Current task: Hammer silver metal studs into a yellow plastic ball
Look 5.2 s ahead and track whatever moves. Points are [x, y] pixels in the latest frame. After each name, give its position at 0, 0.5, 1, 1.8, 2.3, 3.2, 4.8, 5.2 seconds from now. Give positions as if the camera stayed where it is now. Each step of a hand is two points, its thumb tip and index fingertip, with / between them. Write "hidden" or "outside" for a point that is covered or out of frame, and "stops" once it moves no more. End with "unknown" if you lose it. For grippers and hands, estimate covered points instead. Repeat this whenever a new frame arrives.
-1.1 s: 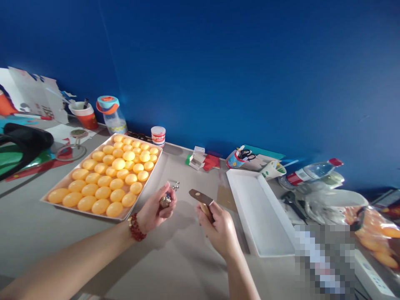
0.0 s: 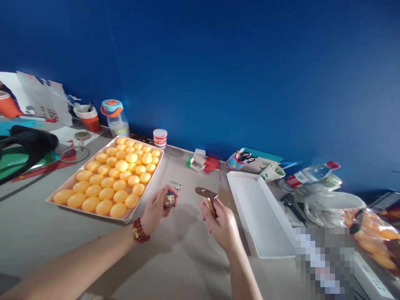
ball covered in silver studs: [169, 199] [169, 207] [163, 199] [170, 200] [173, 202] [189, 210] hidden [198, 209]
hammer with wooden handle: [210, 205] [191, 184] [183, 180] [192, 186] [197, 193] [216, 215] [219, 222] [219, 221]
left hand: [169, 185]/[175, 197] [176, 194]/[174, 208] [163, 185]/[167, 196] [170, 191]/[175, 196] [174, 194]/[179, 197] [192, 197]/[199, 205] unknown
right hand: [205, 206]/[204, 208] [189, 188]/[188, 186] [179, 184]/[182, 185] [187, 190]/[185, 186] [188, 193]/[189, 189] [202, 203]/[204, 202] [206, 217]/[206, 219] [205, 216]/[207, 222]

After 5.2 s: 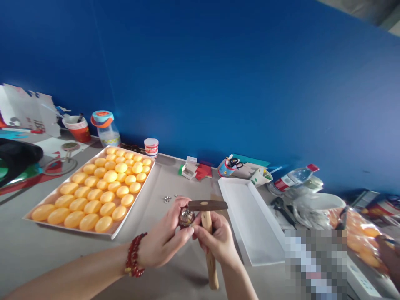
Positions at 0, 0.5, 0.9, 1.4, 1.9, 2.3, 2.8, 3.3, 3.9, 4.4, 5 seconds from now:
ball covered in silver studs: [186, 217] [186, 218] [186, 218] [187, 220] [187, 220] [187, 219] [185, 216] [181, 206] [181, 203] [180, 204] [153, 186]
hammer with wooden handle: [208, 228] [208, 228] [207, 229] [207, 230] [207, 230] [207, 230] [215, 227] [209, 225] [201, 220] [210, 215] [191, 196]
left hand: [189, 225]/[195, 210] [188, 229]/[194, 205] [188, 229]/[195, 206] [186, 231]/[195, 209] [187, 230]/[196, 209] [186, 230]/[196, 210] [186, 221]/[191, 207] [186, 210]/[188, 200] [184, 208]/[188, 200] [185, 204]/[187, 200] [158, 179]/[162, 183]
right hand: [193, 224]/[196, 229] [193, 225]/[197, 230] [193, 225]/[196, 231] [193, 227]/[197, 232] [193, 227]/[197, 232] [191, 227]/[197, 230] [206, 221]/[203, 229] [199, 223]/[200, 234] [197, 221]/[197, 231] [201, 215]/[203, 227] [187, 203]/[185, 199]

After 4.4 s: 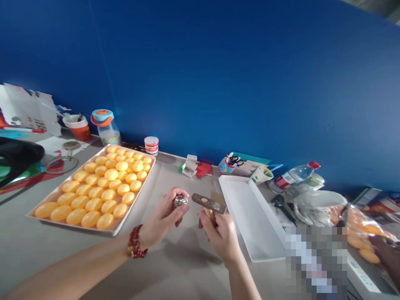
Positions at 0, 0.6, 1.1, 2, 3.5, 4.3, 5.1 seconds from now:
ball covered in silver studs: [180, 202] [152, 184] [164, 189] [177, 191] stops
hammer with wooden handle: [210, 212] [191, 194] [182, 189] [204, 206] [202, 205] [201, 203] [199, 201]
left hand: [185, 202]/[186, 198] [158, 177]/[162, 181] [158, 175]/[174, 185] [176, 194]/[184, 184] [179, 195]/[185, 182] stops
right hand: [201, 212]/[203, 225] [187, 200]/[185, 197] [179, 193]/[180, 194] [191, 189]/[193, 193] [188, 195]/[190, 200] stops

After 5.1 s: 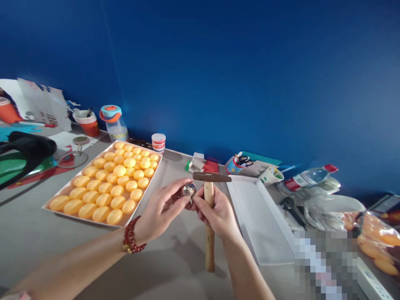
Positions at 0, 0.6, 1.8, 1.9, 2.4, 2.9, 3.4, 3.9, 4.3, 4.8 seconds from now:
ball covered in silver studs: [188, 192] [185, 185] [182, 185] [183, 187] [183, 187] [172, 185] [165, 185] [175, 180] [183, 186] [185, 187]
hammer with wooden handle: [209, 203] [217, 201] [220, 192] [219, 192] [217, 190] [209, 183] [183, 190] [194, 183] [214, 200] [211, 201]
left hand: [188, 198]/[192, 181] [183, 185]/[190, 175] [187, 187]/[189, 178] [187, 187]/[190, 181] [181, 181]/[190, 183] [174, 174]/[181, 179] [167, 168]/[173, 185] [173, 175]/[182, 174] [180, 180]/[188, 180] [183, 183]/[189, 180]
right hand: [195, 195]/[199, 199] [209, 202]/[205, 201] [213, 193]/[211, 196] [212, 193]/[210, 196] [210, 190]/[207, 191] [203, 186]/[202, 186] [181, 193]/[179, 193] [191, 189]/[191, 190] [201, 188]/[204, 189] [197, 192]/[198, 192]

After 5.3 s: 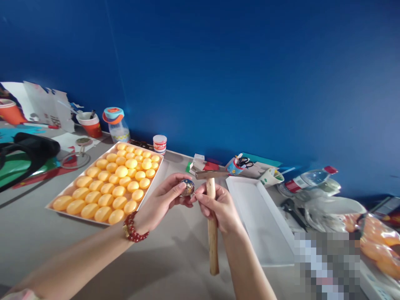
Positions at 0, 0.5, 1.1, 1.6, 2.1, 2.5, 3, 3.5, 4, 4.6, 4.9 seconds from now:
hammer with wooden handle: [212, 203] [210, 204] [210, 203] [210, 203] [209, 203] [208, 203] [208, 202] [208, 202] [210, 197] stops
right hand: [197, 194]/[198, 195] [196, 194]/[197, 195] [196, 193]/[197, 194] [196, 193]/[198, 195] [195, 194]/[197, 195] [194, 194]/[197, 196] [193, 194]/[196, 196] [193, 194]/[196, 198] [203, 197]/[200, 207] [198, 196]/[195, 200] [197, 196]/[195, 199]

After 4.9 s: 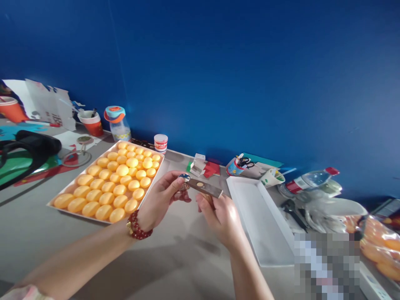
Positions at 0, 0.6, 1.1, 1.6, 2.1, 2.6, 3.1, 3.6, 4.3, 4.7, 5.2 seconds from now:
ball covered in silver studs: [184, 182] [189, 183] [188, 182] [188, 186] [190, 188] [190, 190] [173, 169] [172, 171] [177, 175] [181, 179] [187, 184]
hammer with wooden handle: [208, 196] [215, 195] [215, 195] [210, 197] [218, 197] [213, 198] [192, 194] [195, 209] [188, 196] [207, 192] [211, 205]
left hand: [183, 178]/[186, 176] [190, 189]/[192, 171] [183, 178]/[191, 183] [183, 179]/[195, 186] [194, 196]/[194, 180] [192, 197]/[194, 182] [171, 167]/[178, 168] [174, 174]/[179, 162] [180, 180]/[184, 165] [184, 185]/[188, 169] [188, 192]/[192, 175]
right hand: [198, 195]/[195, 198] [204, 184]/[204, 188] [200, 190]/[203, 184] [195, 196]/[199, 181] [205, 186]/[206, 181] [198, 190]/[200, 183] [187, 194]/[187, 197] [180, 195]/[178, 197] [182, 197]/[181, 198] [195, 187]/[196, 186] [198, 194]/[198, 193]

